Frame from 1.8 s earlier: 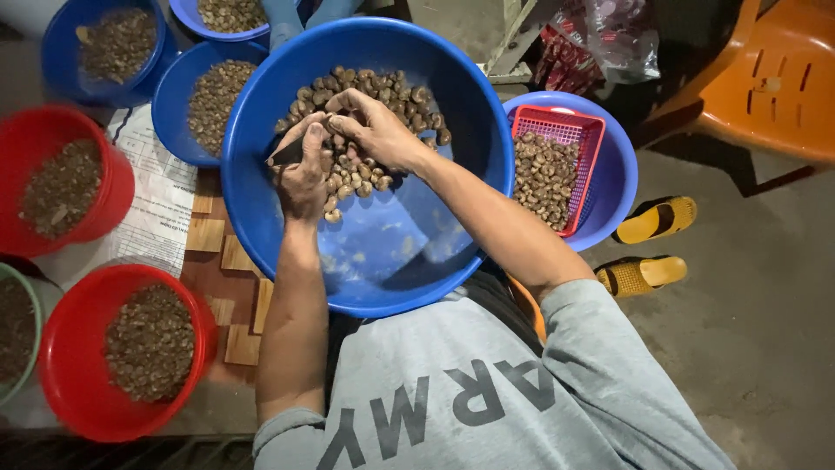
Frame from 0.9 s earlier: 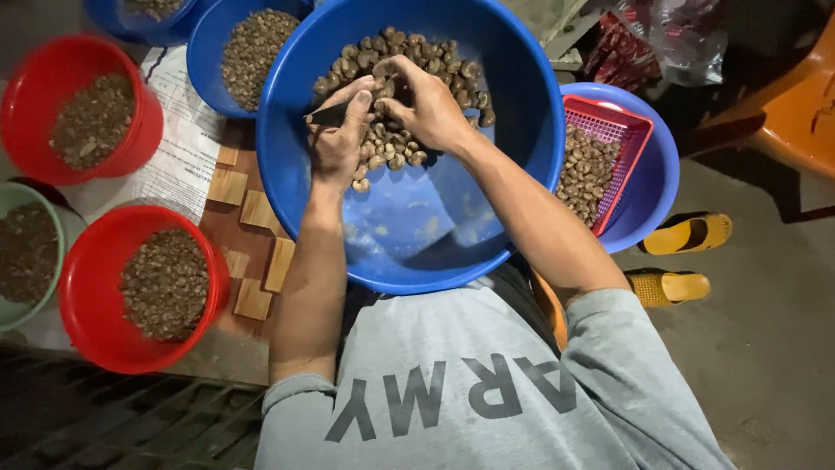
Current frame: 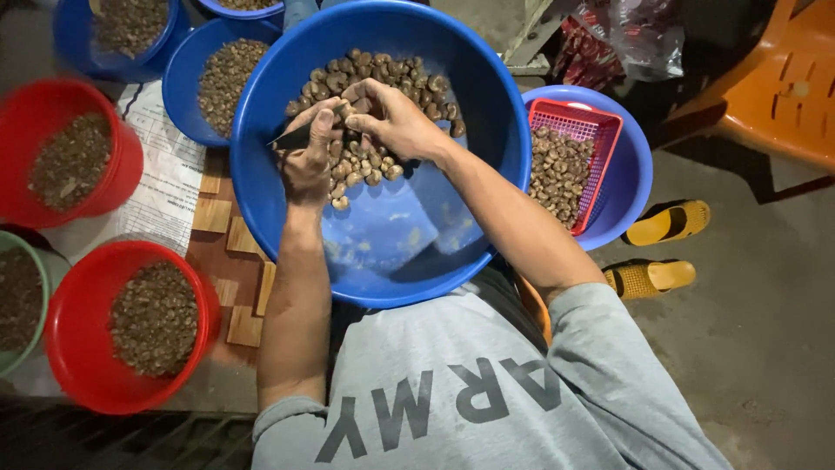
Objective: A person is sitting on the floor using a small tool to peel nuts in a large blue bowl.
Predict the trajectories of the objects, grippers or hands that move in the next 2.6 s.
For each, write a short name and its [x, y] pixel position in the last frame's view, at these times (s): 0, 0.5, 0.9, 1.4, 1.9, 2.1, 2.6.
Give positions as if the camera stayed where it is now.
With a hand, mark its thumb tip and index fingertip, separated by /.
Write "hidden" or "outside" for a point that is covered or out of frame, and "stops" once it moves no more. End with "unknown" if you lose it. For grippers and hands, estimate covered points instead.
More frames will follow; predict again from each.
right hand: [351, 122]/[346, 101] [353, 118]/[342, 98] [349, 122]/[346, 99] [358, 100]/[344, 103] [537, 74]/[534, 81] [573, 88]/[577, 78] [416, 98]/[414, 86]

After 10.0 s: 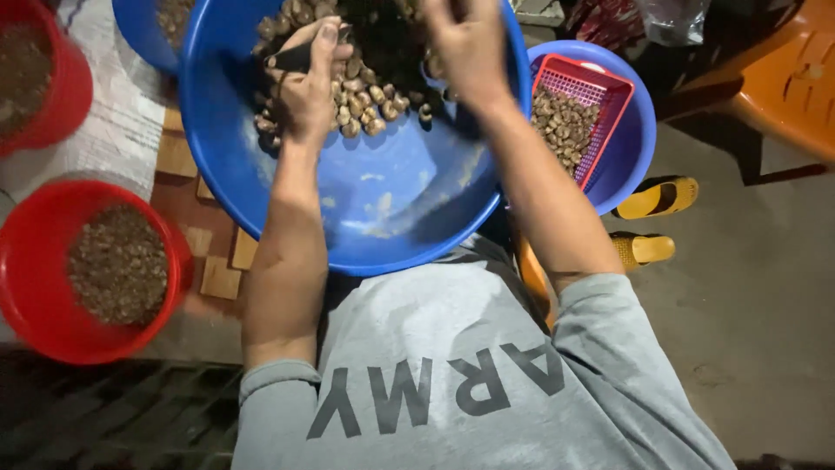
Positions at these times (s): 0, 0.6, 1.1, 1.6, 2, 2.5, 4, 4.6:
small dark peeling knife: [295, 57] [292, 59] [292, 55] [285, 58] [274, 57] [284, 56] [268, 58] [288, 60]
left hand: [328, 32]/[333, 17] [312, 38]/[324, 50] [319, 31]/[316, 20] [311, 36]/[307, 19] [312, 34]/[316, 17] [321, 38]/[327, 22] [308, 34]/[319, 18] [317, 37]/[324, 24]
right hand: [423, 6]/outside [596, 50]/[624, 43] [387, 42]/[392, 30] [356, 50]/[358, 40] [335, 34]/[320, 5] [338, 54]/[330, 19] [336, 54]/[331, 28] [380, 5]/outside

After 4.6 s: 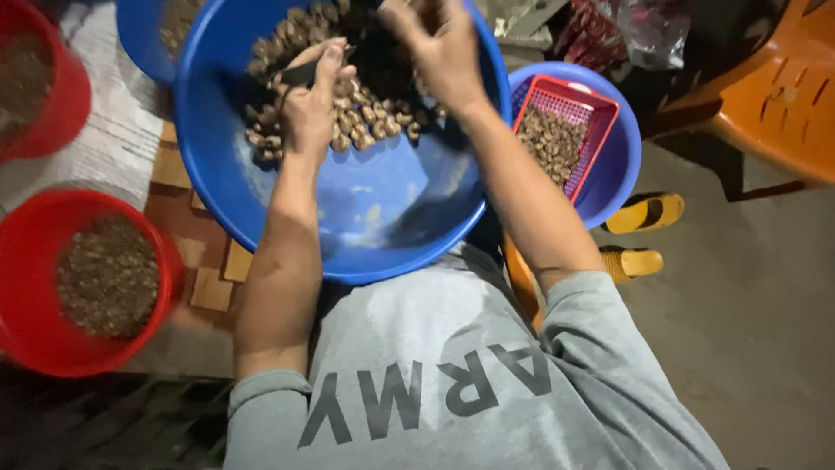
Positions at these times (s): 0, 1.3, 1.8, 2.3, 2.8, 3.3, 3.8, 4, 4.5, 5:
small dark peeling knife: [301, 74] [361, 117] [351, 115] [290, 85] [277, 80] [288, 78] [293, 83] [293, 81] [290, 81] [276, 78]
left hand: [331, 54]/[337, 42] [389, 112]/[387, 100] [382, 111]/[383, 99] [325, 66]/[325, 53] [294, 58]/[292, 45] [311, 66]/[309, 53] [316, 71]/[316, 59] [317, 69]/[318, 56] [323, 65]/[325, 54] [316, 60]/[323, 47]

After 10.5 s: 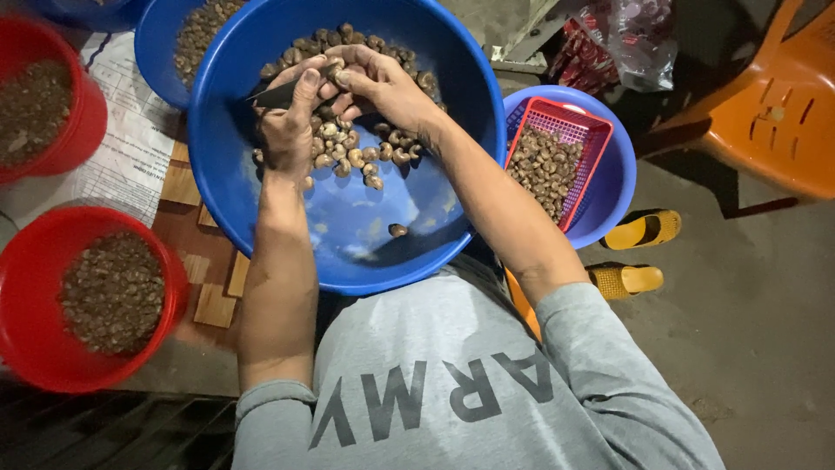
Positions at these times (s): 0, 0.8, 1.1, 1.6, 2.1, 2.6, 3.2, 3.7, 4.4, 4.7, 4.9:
right hand: [343, 75]/[327, 55] [332, 96]/[323, 67] [329, 100]/[323, 67] [330, 101]/[330, 76] [330, 102]/[333, 76] [332, 101]/[334, 74] [331, 101]/[334, 73] [331, 100]/[336, 75] stops

